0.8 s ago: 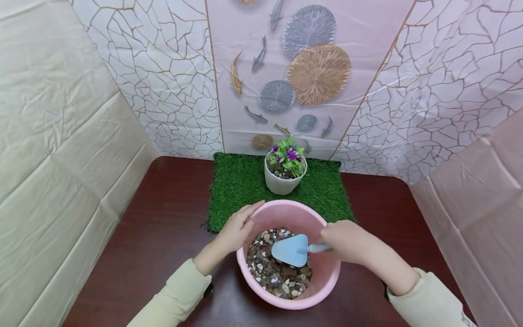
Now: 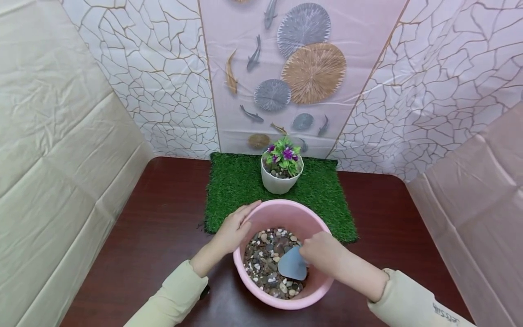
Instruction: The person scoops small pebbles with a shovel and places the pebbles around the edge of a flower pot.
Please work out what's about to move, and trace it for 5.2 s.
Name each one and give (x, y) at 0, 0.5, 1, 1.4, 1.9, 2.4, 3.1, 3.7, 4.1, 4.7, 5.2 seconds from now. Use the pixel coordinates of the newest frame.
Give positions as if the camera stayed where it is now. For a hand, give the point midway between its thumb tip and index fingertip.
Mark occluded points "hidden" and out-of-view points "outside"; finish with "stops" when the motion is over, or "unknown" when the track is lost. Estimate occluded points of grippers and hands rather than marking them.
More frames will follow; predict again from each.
light blue garden shovel: (293, 263) (283, 264) (280, 262) (278, 261) (274, 256) (274, 252) (271, 247) (275, 244) (285, 239) (301, 227) (317, 211)
scoop of small pebbles: hidden hidden hidden hidden hidden hidden (254, 248) (256, 245) (266, 238) (281, 224) (299, 206)
right hand: (314, 256) (307, 257) (307, 252) (305, 251) (298, 250) (300, 247) (297, 245) (307, 242) (322, 240) (332, 228) (348, 214)

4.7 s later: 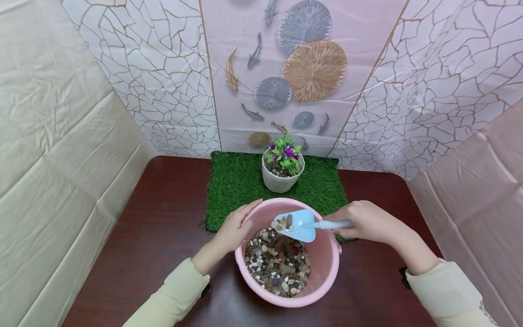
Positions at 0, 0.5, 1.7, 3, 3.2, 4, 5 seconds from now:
light blue garden shovel: (302, 225) (318, 209) (329, 181) (320, 165) (317, 164) (311, 159) (315, 159)
scoop of small pebbles: (283, 223) (300, 204) (313, 174) (307, 159) (305, 158) hidden hidden
right hand: (333, 227) (349, 212) (355, 187) (340, 171) (336, 169) (332, 162) (337, 165)

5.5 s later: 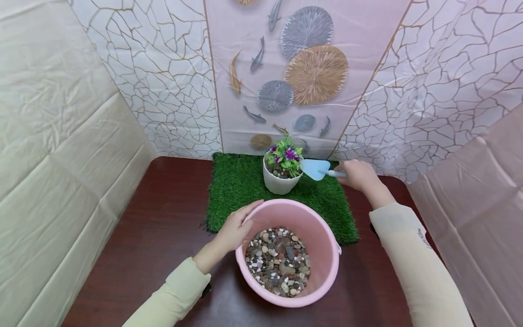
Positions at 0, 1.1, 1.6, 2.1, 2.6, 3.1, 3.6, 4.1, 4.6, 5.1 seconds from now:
light blue garden shovel: (318, 170) (312, 201) (307, 231) (297, 235) (296, 238) (287, 242) (284, 241) (282, 241) (278, 241) (273, 243)
right hand: (341, 175) (346, 205) (341, 226) (321, 233) (317, 232) (303, 232) unknown

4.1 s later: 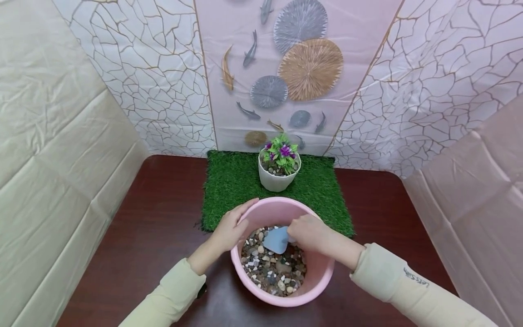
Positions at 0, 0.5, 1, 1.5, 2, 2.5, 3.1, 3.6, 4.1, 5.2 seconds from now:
light blue garden shovel: (277, 240) (273, 240) (268, 242) (269, 245) (267, 244) (270, 241) (286, 232) (295, 221) (298, 205) (292, 184)
scoop of small pebbles: hidden hidden hidden (255, 247) (251, 245) (253, 242) (268, 231) (277, 219) (281, 200) (277, 177)
right hand: (301, 238) (298, 240) (294, 243) (295, 244) (295, 244) (299, 240) (318, 235) (323, 225) (326, 210) (314, 192)

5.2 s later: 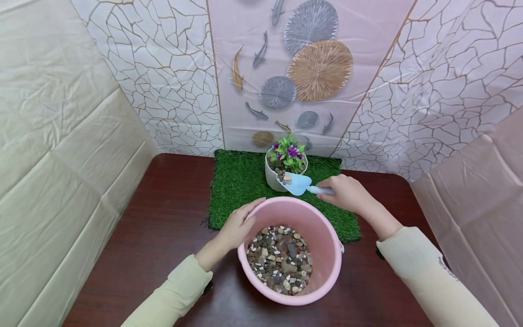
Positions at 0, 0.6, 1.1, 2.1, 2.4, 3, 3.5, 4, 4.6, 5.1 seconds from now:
light blue garden shovel: (299, 184) (296, 181) (294, 177) (283, 169) (282, 169) (283, 169) (285, 168) (286, 169) (294, 175) (301, 209)
scoop of small pebbles: (284, 177) (283, 173) (282, 170) (277, 165) (277, 165) hidden hidden hidden hidden hidden
right hand: (321, 193) (314, 187) (311, 185) (302, 173) (301, 172) (301, 166) (303, 166) (305, 165) (319, 176) (334, 208)

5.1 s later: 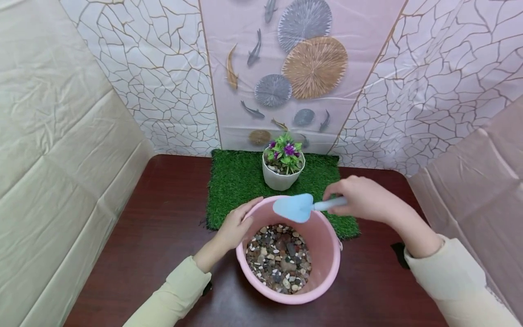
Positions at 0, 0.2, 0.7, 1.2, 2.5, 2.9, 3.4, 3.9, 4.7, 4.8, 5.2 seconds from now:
light blue garden shovel: (298, 208) (298, 218) (298, 234) (296, 237) hidden (280, 234) (281, 232) (275, 235) stops
right hand: (331, 206) (330, 219) (321, 233) (316, 231) (289, 229) (303, 230) (303, 228) (300, 232) (306, 233) stops

